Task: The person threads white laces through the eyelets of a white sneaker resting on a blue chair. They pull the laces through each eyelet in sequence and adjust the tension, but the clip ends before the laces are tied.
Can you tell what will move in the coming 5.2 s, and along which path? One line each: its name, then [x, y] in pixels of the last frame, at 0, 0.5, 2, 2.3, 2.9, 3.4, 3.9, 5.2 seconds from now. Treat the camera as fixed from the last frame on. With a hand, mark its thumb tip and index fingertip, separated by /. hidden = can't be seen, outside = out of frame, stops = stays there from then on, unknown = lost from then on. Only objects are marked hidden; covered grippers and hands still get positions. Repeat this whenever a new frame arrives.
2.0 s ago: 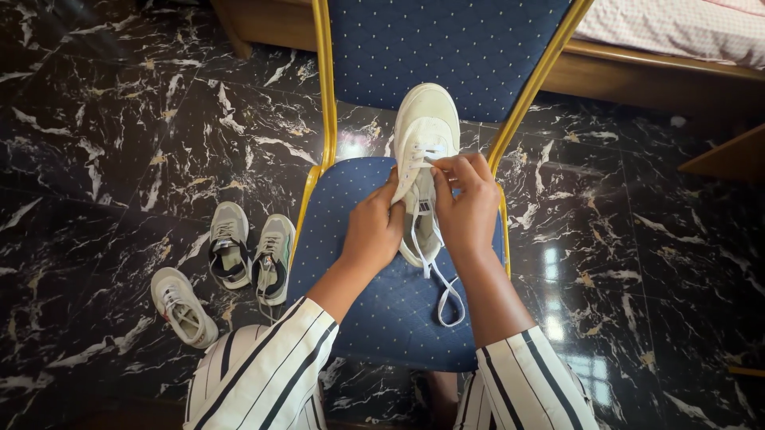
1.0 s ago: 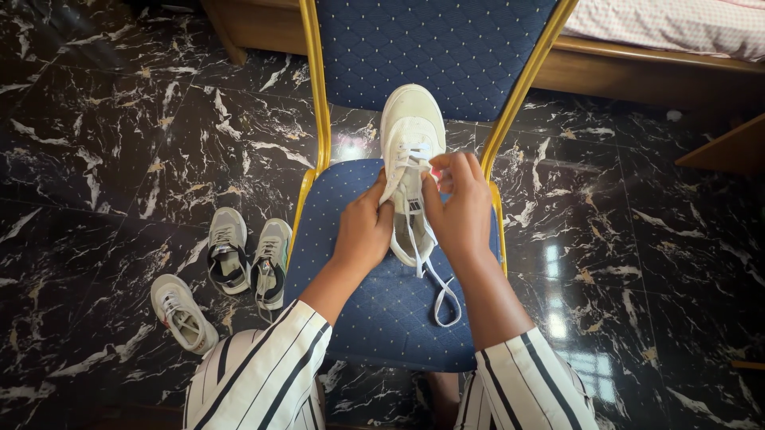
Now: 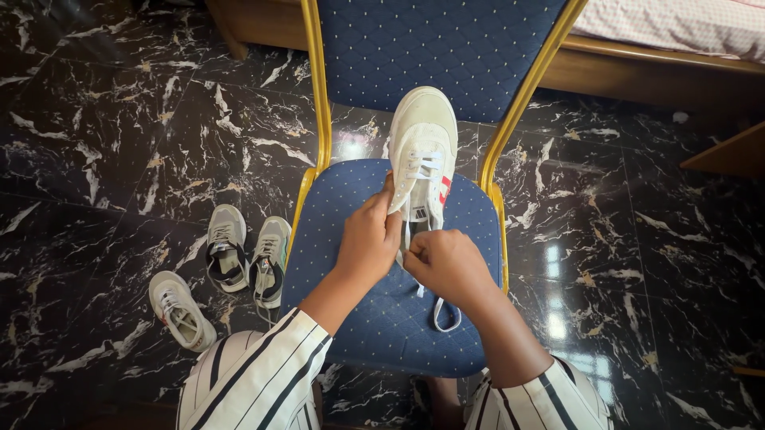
white shoelace: [409, 233] [408, 237] [431, 235] [417, 239] [415, 238] [412, 241] [408, 242] [419, 257]
right hand: [407, 257]/[420, 261] [409, 270]/[421, 277] [446, 261]/[439, 260] [435, 287]/[429, 299] [422, 291]/[421, 299] [411, 302]/[423, 304] [409, 299]/[423, 296] [451, 286]/[458, 281]

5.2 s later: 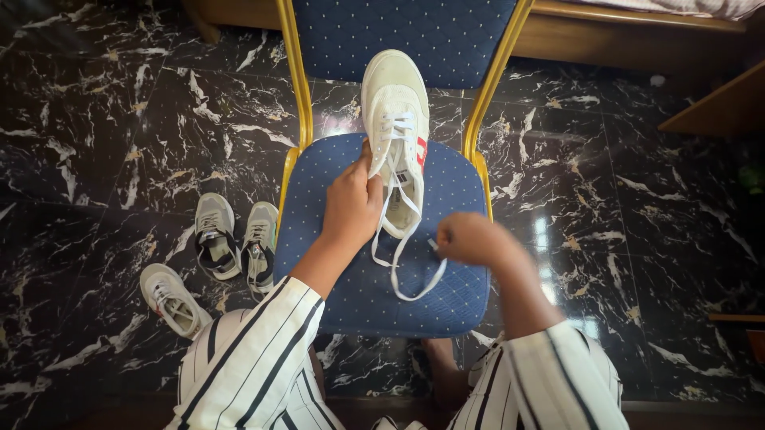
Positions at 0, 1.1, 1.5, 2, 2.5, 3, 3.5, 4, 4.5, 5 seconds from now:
white sneaker with red stripes: [397, 136] [409, 145] [412, 146] [408, 144] [415, 146] [421, 145] stops
white shoelace: [408, 227] [410, 155] [412, 156] [388, 193] [415, 156] stops
left hand: [373, 173]/[367, 142] [394, 189]/[370, 140] [393, 185]/[372, 139] [383, 175]/[379, 146] [398, 187]/[376, 137] [402, 198]/[384, 143] stops
right hand: [440, 253]/[446, 248] [404, 173]/[410, 169] [408, 174]/[411, 168] [397, 173]/[401, 169] [412, 174]/[414, 170] [419, 177]/[417, 174] [415, 176]/[416, 173] [418, 178]/[415, 174] [413, 177]/[411, 175] [408, 177]/[413, 175]

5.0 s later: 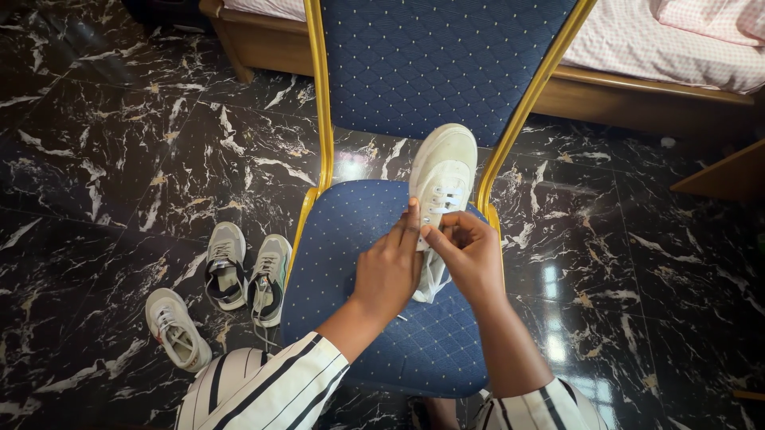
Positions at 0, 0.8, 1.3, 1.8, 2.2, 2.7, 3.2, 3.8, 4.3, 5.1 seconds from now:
white sneaker with red stripes: [441, 203] [440, 201] [439, 202] [416, 200] [419, 202] [406, 200] [414, 201] stops
white shoelace: [439, 210] [440, 206] [436, 208] [420, 210] [424, 221] [445, 232] [414, 228] [419, 241] [403, 265] [410, 255]
left hand: [418, 248]/[409, 199] [420, 249]/[410, 197] [419, 247]/[385, 194] [410, 241]/[399, 218] [411, 236]/[396, 201] [401, 235]/[390, 209] [404, 242]/[390, 200] [404, 235]/[391, 199] [404, 238]/[393, 202] [405, 245]/[392, 200]
right hand: [426, 229]/[431, 227] [430, 229]/[433, 215] [421, 228]/[421, 219] [419, 230]/[418, 223] [449, 220]/[454, 213] [569, 245]/[566, 239] [420, 233]/[430, 236] [434, 266]/[441, 273] [441, 328]/[449, 322] [416, 252]/[422, 254]

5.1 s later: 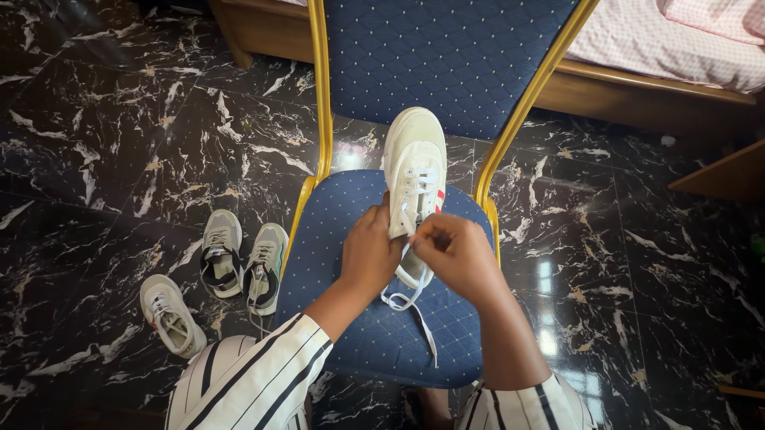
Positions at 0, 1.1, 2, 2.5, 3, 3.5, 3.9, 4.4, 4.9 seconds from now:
white shoelace: [406, 245] [400, 254] [398, 253] [418, 224] [410, 243] [429, 218] [415, 241] [419, 243] [420, 246]
left hand: [402, 236]/[389, 190] [394, 222]/[385, 193] [388, 231]/[385, 189] [397, 227]/[386, 189] stops
right hand: [412, 242]/[418, 245] [424, 267]/[417, 271] [401, 253]/[410, 255] [434, 226]/[437, 221] [418, 258]/[420, 246] [449, 237]/[450, 233] [432, 282]/[430, 273] [434, 284]/[420, 278] [447, 301]/[444, 295]

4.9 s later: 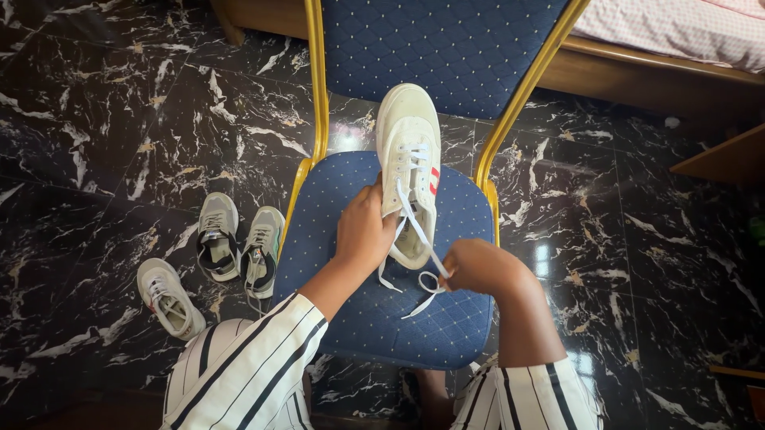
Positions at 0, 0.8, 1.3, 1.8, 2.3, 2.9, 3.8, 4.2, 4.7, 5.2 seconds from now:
white sneaker with red stripes: [408, 171] [406, 172] [407, 171] [410, 171] [416, 176] [425, 176] stops
white shoelace: [420, 231] [432, 195] [420, 239] [416, 240] [412, 235] [414, 232] [415, 228] [415, 223] [416, 220] [419, 215]
right hand: [447, 285]/[443, 280] [496, 185]/[485, 172] [455, 292]/[445, 303] [436, 228]/[442, 229] [462, 211]/[464, 208] [451, 196]/[449, 187] [441, 196]/[448, 190] [426, 211]/[436, 195] [445, 206]/[434, 184] [442, 204]/[434, 187]

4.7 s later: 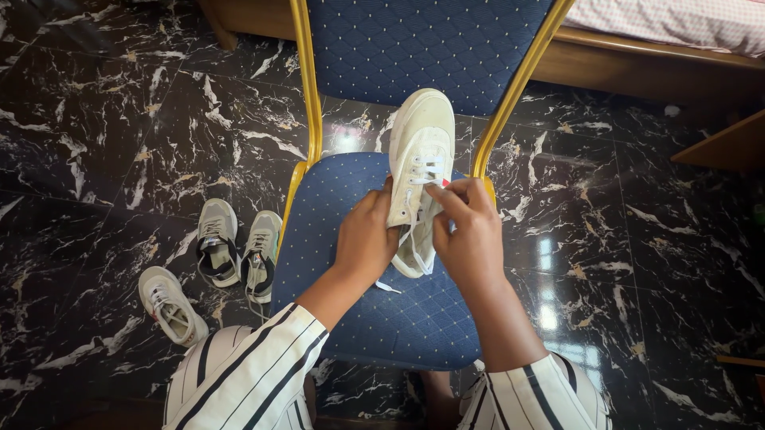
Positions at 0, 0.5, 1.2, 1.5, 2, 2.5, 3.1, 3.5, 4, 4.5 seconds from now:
white shoelace: [414, 225] [417, 219] [406, 213] [406, 219] [408, 214] [405, 215] [421, 209] [420, 206] [417, 220] [419, 218]
right hand: [444, 210]/[431, 188] [441, 207]/[432, 190] [423, 231]/[413, 217] [424, 246]/[414, 239] [427, 246]/[419, 237] [408, 276]/[399, 259] [414, 258]/[428, 217] [410, 224]/[417, 233] [410, 273]/[422, 286] [427, 315]/[442, 323]

